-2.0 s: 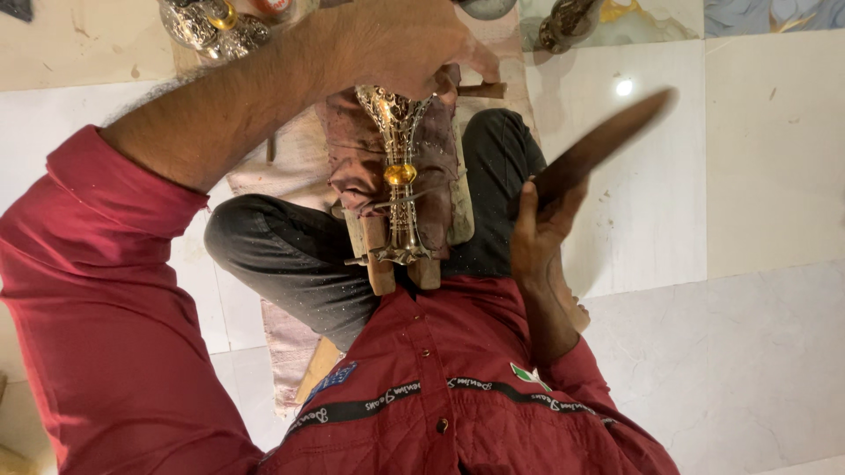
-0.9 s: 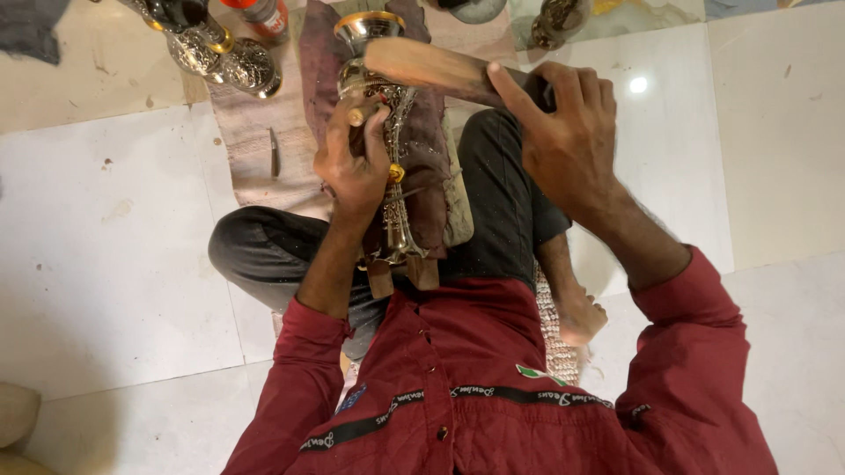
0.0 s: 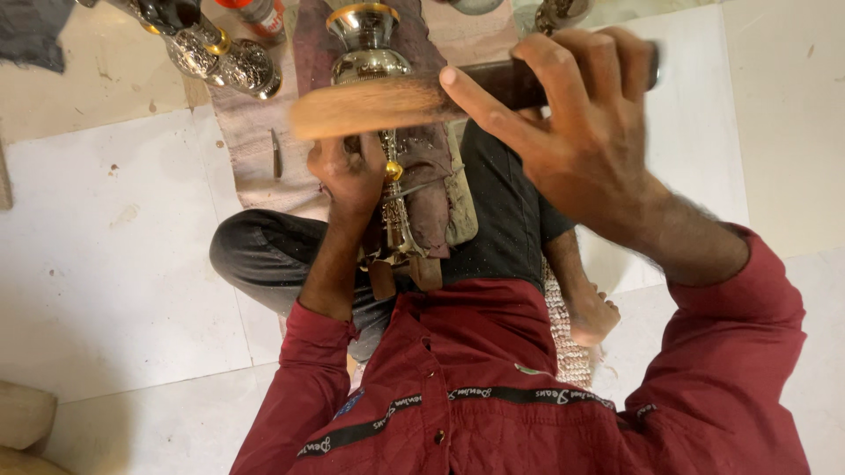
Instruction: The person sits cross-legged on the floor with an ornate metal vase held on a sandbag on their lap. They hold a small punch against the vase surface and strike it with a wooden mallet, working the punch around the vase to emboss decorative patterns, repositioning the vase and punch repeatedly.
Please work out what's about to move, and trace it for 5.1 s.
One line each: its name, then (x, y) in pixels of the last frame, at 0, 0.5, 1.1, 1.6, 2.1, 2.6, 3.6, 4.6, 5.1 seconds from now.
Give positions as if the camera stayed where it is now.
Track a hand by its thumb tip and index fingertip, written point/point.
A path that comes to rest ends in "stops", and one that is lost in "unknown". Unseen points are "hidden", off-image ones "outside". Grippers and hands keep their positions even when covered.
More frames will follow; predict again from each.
flat wooden mallet: (462, 90) (482, 83) (488, 79) (446, 81) (478, 67) (510, 39) (513, 43) (538, 52) (499, 74)
small punch: hidden hidden hidden hidden (387, 79) (391, 75) (401, 73) (409, 73) (389, 55)
left hand: (362, 116)/(350, 105) (364, 113)/(356, 102) (369, 112)/(363, 106) (368, 106)/(365, 92) (391, 99)/(385, 52) (397, 97)/(390, 54) (401, 97)/(399, 48) (402, 91)/(410, 48) (400, 79)/(401, 32)
right hand: (518, 95)/(456, 80) (514, 93)/(456, 74) (514, 88)/(464, 66) (534, 94)/(489, 61) (547, 93)/(511, 60) (561, 82)/(540, 30) (576, 81)/(540, 51) (576, 91)/(556, 50) (554, 122)/(543, 73)

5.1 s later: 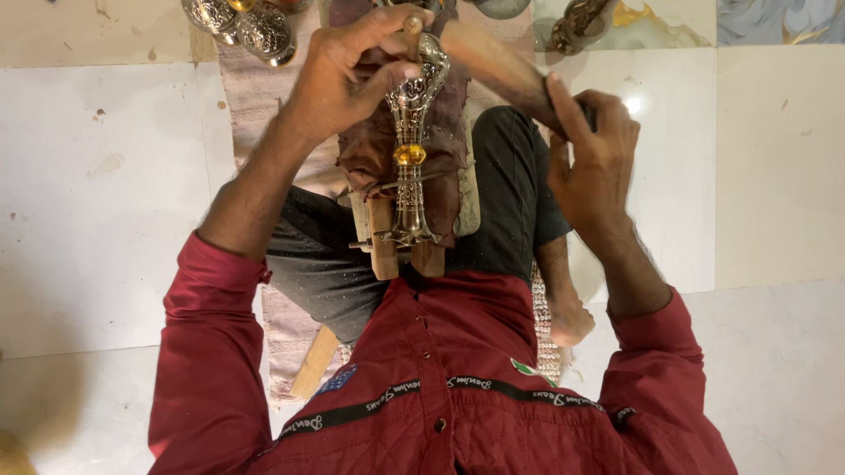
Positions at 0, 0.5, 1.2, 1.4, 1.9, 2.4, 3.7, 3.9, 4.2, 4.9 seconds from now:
flat wooden mallet: (512, 79) (505, 101) (579, 118) (592, 119) (544, 122) (577, 132) (514, 77) (513, 87) (517, 69) (499, 17)
small punch: (412, 42) (451, 83) (458, 87) (459, 89) (455, 92) (462, 93) (363, 89) (362, 100) (375, 103) (374, 80)
left hand: (419, 68)/(428, 21) (436, 98)/(460, 68) (421, 91)/(463, 73) (425, 91)/(462, 77) (424, 98)/(470, 80) (438, 105)/(473, 79) (383, 104)/(357, 58) (382, 111)/(357, 67) (398, 115)/(368, 66) (402, 89)/(369, 43)
right hand: (557, 133)/(555, 85) (540, 146)/(542, 96) (569, 150)/(583, 109) (571, 148)/(591, 113) (571, 151)/(597, 120) (574, 156)/(596, 125) (552, 133)/(547, 81) (551, 130)/(545, 78) (561, 115)/(546, 63) (580, 44)/outside

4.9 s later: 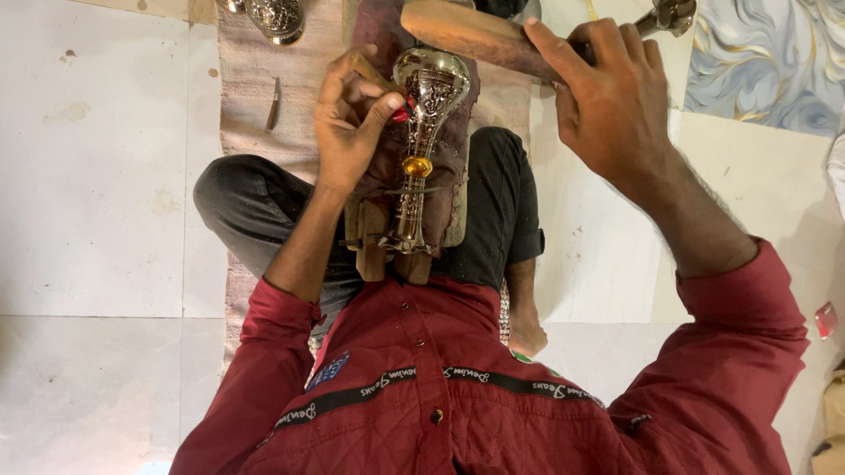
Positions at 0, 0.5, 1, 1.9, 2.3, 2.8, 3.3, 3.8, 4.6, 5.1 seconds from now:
flat wooden mallet: (508, 46) (517, 105) (524, 120) (594, 121) (588, 130) (533, 133) (538, 132) (505, 103) (480, 37) (458, 29)
small punch: (379, 79) (472, 100) (472, 101) (472, 101) (472, 103) (465, 106) (466, 107) (401, 86) stops
left hand: (404, 93)/(380, 43) (454, 117)/(488, 82) (449, 118)/(488, 78) (449, 119)/(484, 80) (449, 123)/(486, 84) (450, 124)/(481, 90) (442, 119)/(479, 89) (415, 104)/(401, 54) (425, 100)/(411, 49) (426, 96)/(405, 53)
right hand: (576, 86)/(544, 37) (547, 147)/(549, 96) (550, 167)/(554, 120) (556, 169)/(580, 133) (556, 173)/(586, 139) (551, 176)/(587, 141) (554, 184)/(566, 146) (553, 135)/(538, 95) (553, 51)/(518, 30) (551, 44)/(511, 23)

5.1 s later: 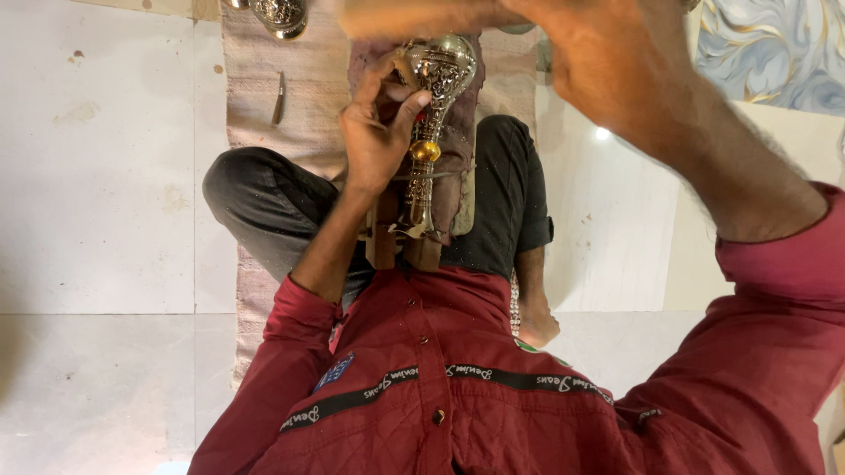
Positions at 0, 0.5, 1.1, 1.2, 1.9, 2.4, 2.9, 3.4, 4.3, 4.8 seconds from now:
flat wooden mallet: (462, 13) (507, 50) (455, 155) (458, 156) (554, 97) (509, 64) (538, 19) (545, 42) (528, 38) (578, 24)
small punch: (408, 75) (358, 112) (378, 139) (372, 134) (393, 79) (413, 74) (417, 70) (419, 79) (427, 71) (430, 69)
left hand: (431, 85)/(408, 43) (377, 106)/(345, 78) (391, 144)/(370, 121) (388, 145)/(367, 119) (409, 101)/(390, 63) (421, 101)/(415, 56) (426, 100)/(415, 42) (427, 100)/(418, 41) (430, 97)/(428, 44) (431, 98)/(428, 40)
right hand: (557, 26)/(515, 5) (506, 118)/(511, 90) (414, 231)/(433, 208) (415, 227)/(430, 207) (531, 150)/(542, 133) (541, 116)/(554, 60) (592, 64)/(576, 12) (584, 56)/(559, 12) (574, 62)/(562, 4) (574, 61)/outside

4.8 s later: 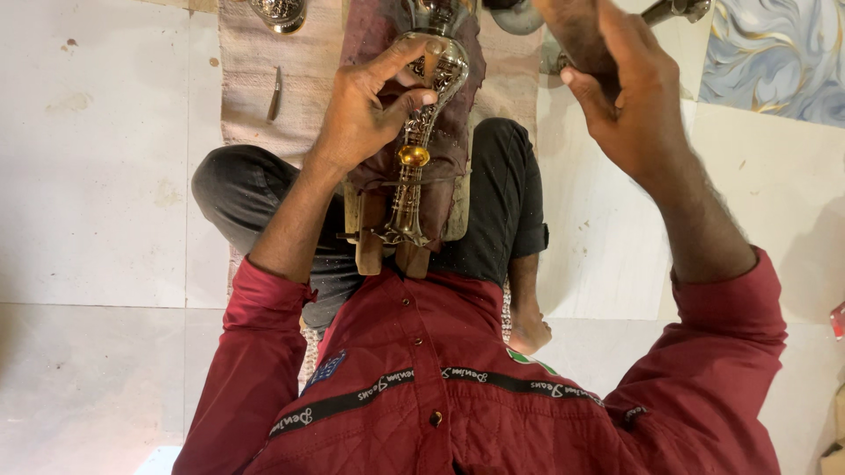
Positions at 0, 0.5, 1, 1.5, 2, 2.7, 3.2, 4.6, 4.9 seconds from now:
flat wooden mallet: (581, 29) (523, 37) (537, 5) (512, 3) (526, 3) (522, 6) (481, 15) (462, 158) (457, 166)
small punch: (430, 69) (411, 64) (410, 65) (409, 62) (412, 62) (413, 61) (412, 62) (410, 156) (414, 166)
left hand: (431, 98)/(428, 39) (427, 88)/(417, 35) (431, 87)/(415, 24) (433, 83)/(419, 23) (433, 83)/(421, 20) (433, 86)/(421, 18) (433, 84)/(418, 19) (423, 169)/(403, 126) (426, 181)/(407, 138)
right hand: (576, 67)/outside (585, 76)/(565, 29) (604, 35)/(579, 6) (599, 31)/(575, 12) (608, 23)/(554, 0) (554, 32)/outside (549, 29)/outside (418, 228)/(433, 206) (418, 241)/(426, 209)

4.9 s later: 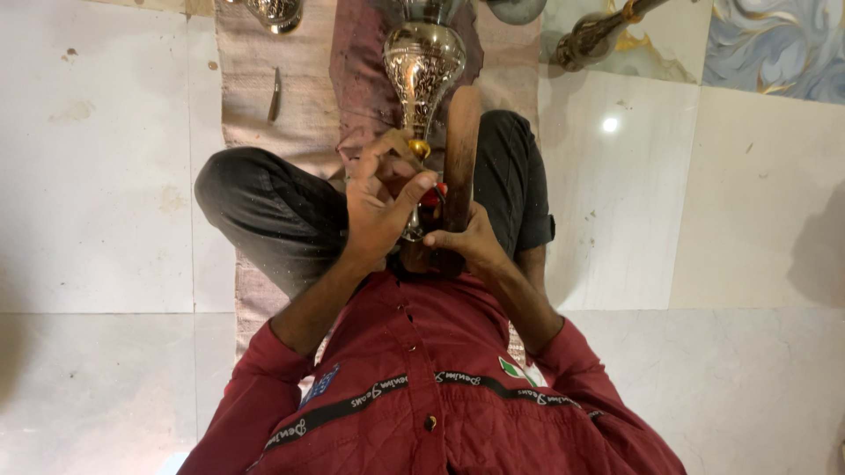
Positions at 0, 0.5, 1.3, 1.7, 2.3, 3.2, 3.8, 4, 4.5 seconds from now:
flat wooden mallet: (459, 161) (430, 170) (417, 193) (517, 134) (467, 150) (522, 105) (558, 80) (573, 78) (559, 78)
small punch: (416, 162) (393, 155) (376, 170) (473, 19) (473, 63) (474, 49) (476, 47) (477, 41) (481, 39)
ornate metal vase with gold bands: (420, 112) (409, 117) (416, 112) (407, 125) stops
left hand: (429, 177)/(408, 134) (413, 175)/(395, 137) (395, 187)/(375, 150) (454, 60)/outside (448, 83)/(487, 54) (453, 73)/(492, 22) (451, 69)/(486, 34) (451, 67)/(487, 22) (456, 65)/(495, 25)
right hand: (423, 238)/(429, 206) (411, 248)/(414, 208) (411, 262)/(425, 220) (500, 185)/(505, 169) (485, 200)/(493, 154) (514, 161)/(530, 112) (524, 135)/(550, 84) (534, 134)/(564, 82) (529, 138)/(555, 86)

